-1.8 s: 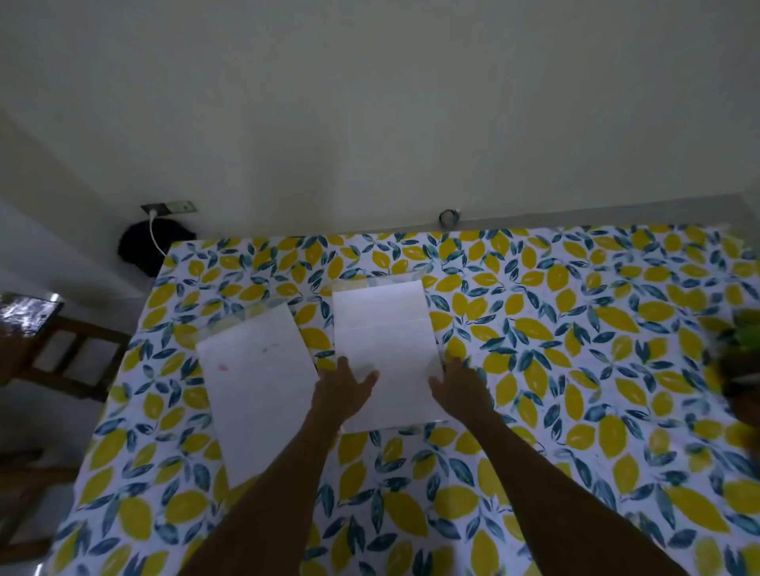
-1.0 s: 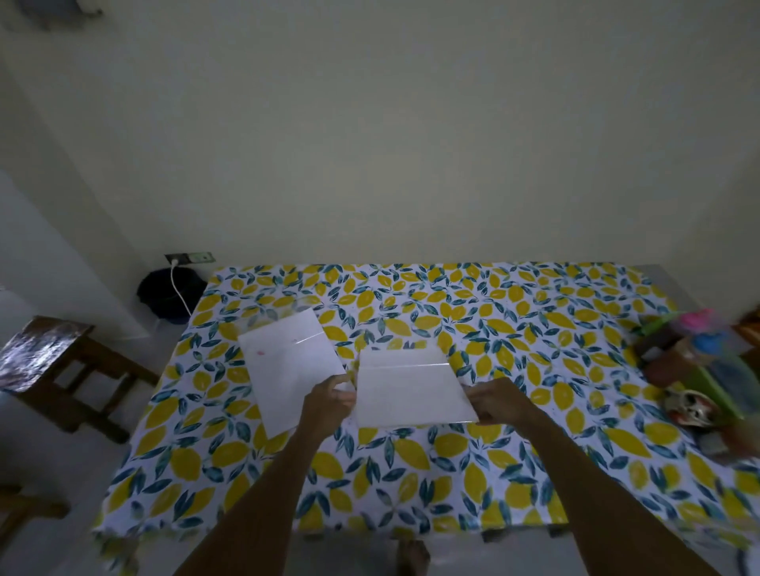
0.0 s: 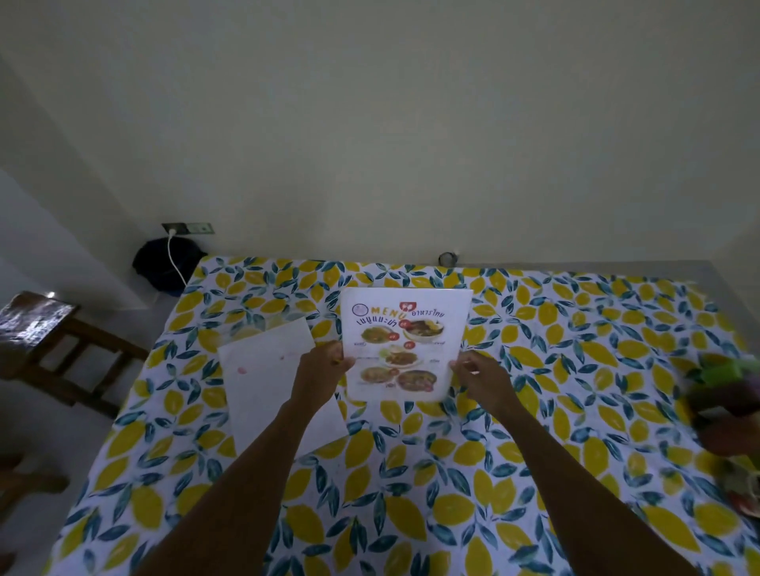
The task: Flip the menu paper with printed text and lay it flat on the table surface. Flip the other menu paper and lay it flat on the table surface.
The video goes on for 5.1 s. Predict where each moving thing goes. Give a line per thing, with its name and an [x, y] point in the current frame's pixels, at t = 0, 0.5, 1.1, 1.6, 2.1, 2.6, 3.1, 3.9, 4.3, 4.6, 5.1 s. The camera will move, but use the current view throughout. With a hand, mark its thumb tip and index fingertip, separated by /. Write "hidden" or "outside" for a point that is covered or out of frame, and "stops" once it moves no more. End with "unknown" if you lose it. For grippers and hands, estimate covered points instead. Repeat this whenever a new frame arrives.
Chinese food menu in clear stand: [275, 387] [275, 387] [275, 387] [275, 387] [265, 402] [237, 449] [219, 459] [257, 362] [264, 349] stops
left hand: [354, 358]/[342, 367] [362, 373]/[356, 363] [346, 393]/[330, 387] [231, 453]/[225, 446] [193, 457]/[205, 447] [143, 499]/[152, 490] [116, 485]/[123, 476] [204, 401]/[206, 395] [217, 385]/[220, 372] [219, 384]/[216, 375] [220, 390]/[216, 383]
right hand: [452, 362]/[455, 372] [453, 364]/[458, 383] [433, 392]/[446, 399] [335, 419]/[352, 421] [315, 449]/[328, 445] [311, 511]/[301, 480] [284, 477]/[283, 466] [310, 391]/[315, 385] [325, 386]/[319, 387] [327, 381]/[318, 376] [322, 380]/[323, 373]

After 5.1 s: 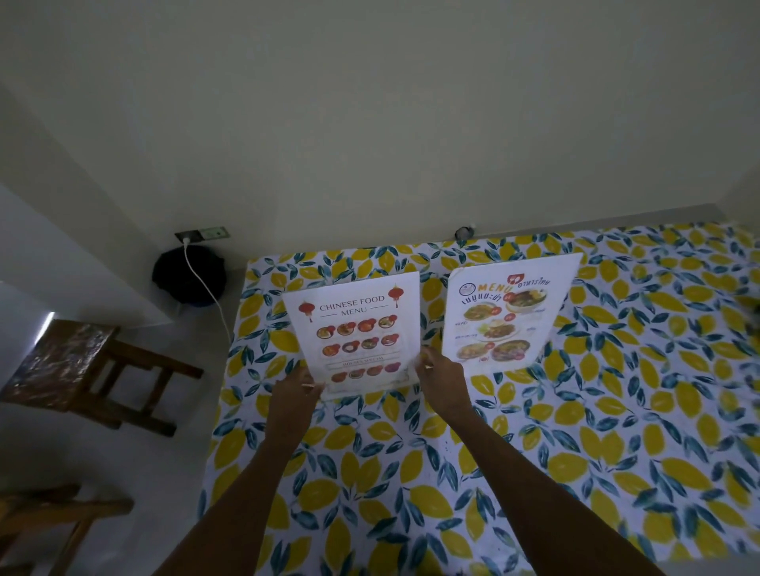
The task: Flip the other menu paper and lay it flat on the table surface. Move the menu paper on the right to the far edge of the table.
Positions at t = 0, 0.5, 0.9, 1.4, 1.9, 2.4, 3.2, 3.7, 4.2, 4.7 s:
Thai food menu in clear stand: [503, 317] [503, 317] [503, 317] [500, 315] [513, 291] [638, 218] [754, 203] stops
left hand: [324, 385]/[317, 380] [375, 414]/[355, 400] [460, 401]/[433, 384] [463, 359]/[435, 342] [484, 324]/[461, 316] [619, 250]/[591, 241] [719, 228]/[701, 221] [706, 239]/[689, 223] [724, 240]/[690, 226] [683, 279]/[642, 265]
right hand: [423, 361]/[419, 355] [477, 393]/[474, 364] [551, 399]/[553, 367] [545, 356]/[557, 328] [553, 314]/[562, 306] [684, 238]/[687, 231] outside outside outside outside

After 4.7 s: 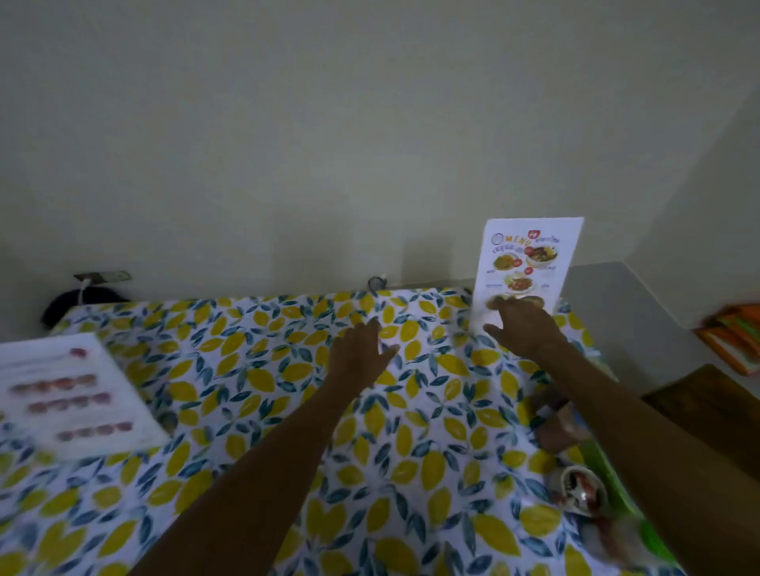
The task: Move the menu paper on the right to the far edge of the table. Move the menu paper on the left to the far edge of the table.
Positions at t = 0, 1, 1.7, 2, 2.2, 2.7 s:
Chinese food menu in clear stand: [69, 398] [69, 398] [77, 337] [56, 280] [61, 272] [75, 280]
left hand: [396, 344]/[376, 327] outside [30, 368]/[41, 357] [22, 309]/[34, 299] [29, 302]/[38, 292] [38, 308]/[47, 300]
right hand: [486, 327]/[496, 306] [125, 446]/[167, 401] [122, 373]/[136, 379] [106, 312]/[123, 321] [107, 302]/[125, 311] [115, 312]/[130, 319]

